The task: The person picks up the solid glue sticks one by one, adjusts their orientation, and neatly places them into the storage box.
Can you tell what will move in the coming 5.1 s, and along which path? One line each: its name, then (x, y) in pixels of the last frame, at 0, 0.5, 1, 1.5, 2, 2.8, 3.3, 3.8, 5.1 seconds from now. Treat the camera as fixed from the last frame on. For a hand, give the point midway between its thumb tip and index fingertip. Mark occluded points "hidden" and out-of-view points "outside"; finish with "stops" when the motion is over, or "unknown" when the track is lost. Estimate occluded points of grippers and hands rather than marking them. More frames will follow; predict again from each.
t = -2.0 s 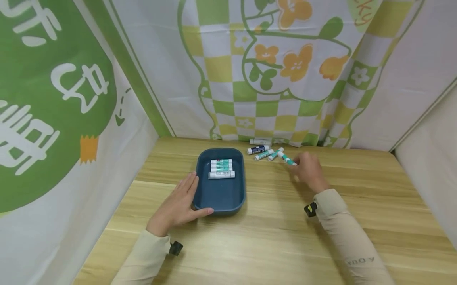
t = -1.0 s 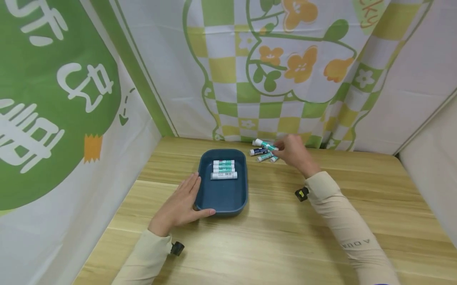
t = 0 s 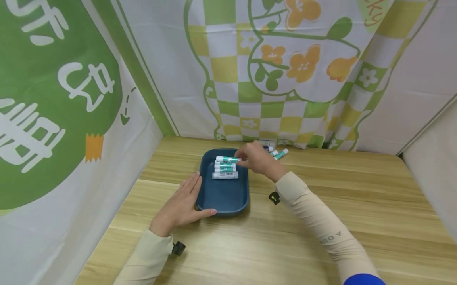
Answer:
green and white glue stick: (228, 160) (223, 173) (225, 180) stops
right hand: (230, 161) (226, 174) (226, 180) (227, 178) (226, 177) (238, 164) (258, 160) (271, 161) (274, 155)

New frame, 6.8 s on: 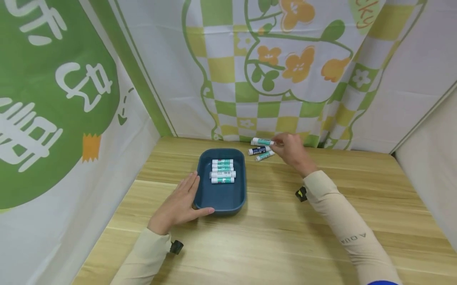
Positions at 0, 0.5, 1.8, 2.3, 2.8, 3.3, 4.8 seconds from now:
green and white glue stick: (263, 142) (248, 148) (223, 184) stops
right hand: (264, 144) (249, 150) (223, 181) (225, 182) (224, 182) (224, 179) (253, 156)

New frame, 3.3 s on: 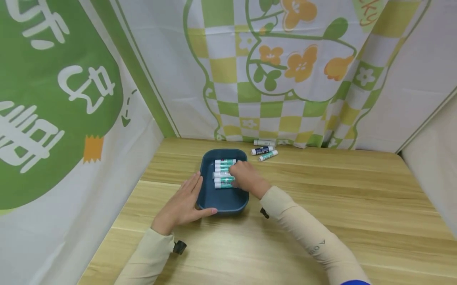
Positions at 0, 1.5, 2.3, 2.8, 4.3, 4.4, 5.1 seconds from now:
green and white glue stick: (268, 155) hidden (264, 160) (279, 151) (258, 157) (256, 159) (227, 175)
right hand: (226, 180) (256, 156) (259, 156) (276, 153) (259, 160) (256, 161) (229, 176)

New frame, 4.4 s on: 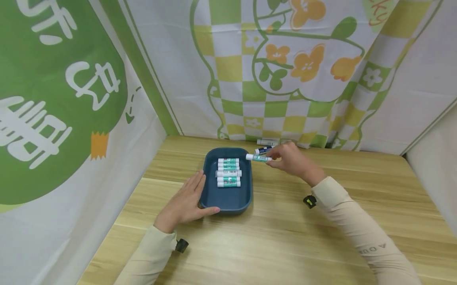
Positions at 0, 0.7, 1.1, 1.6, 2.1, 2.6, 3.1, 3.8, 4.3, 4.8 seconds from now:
green and white glue stick: (259, 158) (230, 174) (226, 184) (228, 188) stops
right hand: (259, 161) (232, 175) (227, 183) (228, 186) (231, 187) (230, 183) (247, 159) (258, 151) (264, 151) (265, 151)

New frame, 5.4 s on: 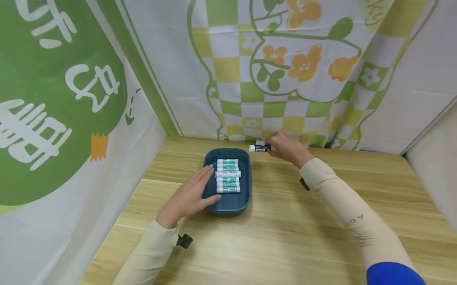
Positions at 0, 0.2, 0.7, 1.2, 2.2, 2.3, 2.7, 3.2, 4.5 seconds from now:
dark blue glue stick: (261, 148) (260, 147) (253, 156) (249, 156) (242, 180) (240, 183) (230, 185) (227, 189) (227, 195)
left hand: (211, 181) (217, 177) (238, 172) (245, 169) (219, 180) (216, 182) (210, 185) (205, 189) (206, 189)
right hand: (260, 150) (258, 150) (251, 161) (241, 165) (247, 180) (244, 183) (234, 184) (230, 187) (230, 190)

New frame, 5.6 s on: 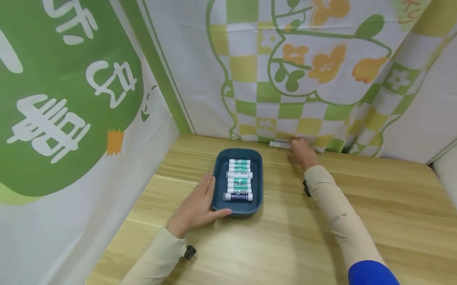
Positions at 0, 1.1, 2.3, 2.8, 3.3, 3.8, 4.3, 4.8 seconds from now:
white glue stick: (280, 145) (280, 145) (279, 166) (282, 174) (273, 163) (262, 154) (259, 163) (250, 186)
right hand: (281, 151) (283, 151) (281, 172) (273, 176) (275, 163) (267, 164) (262, 172) (253, 188)

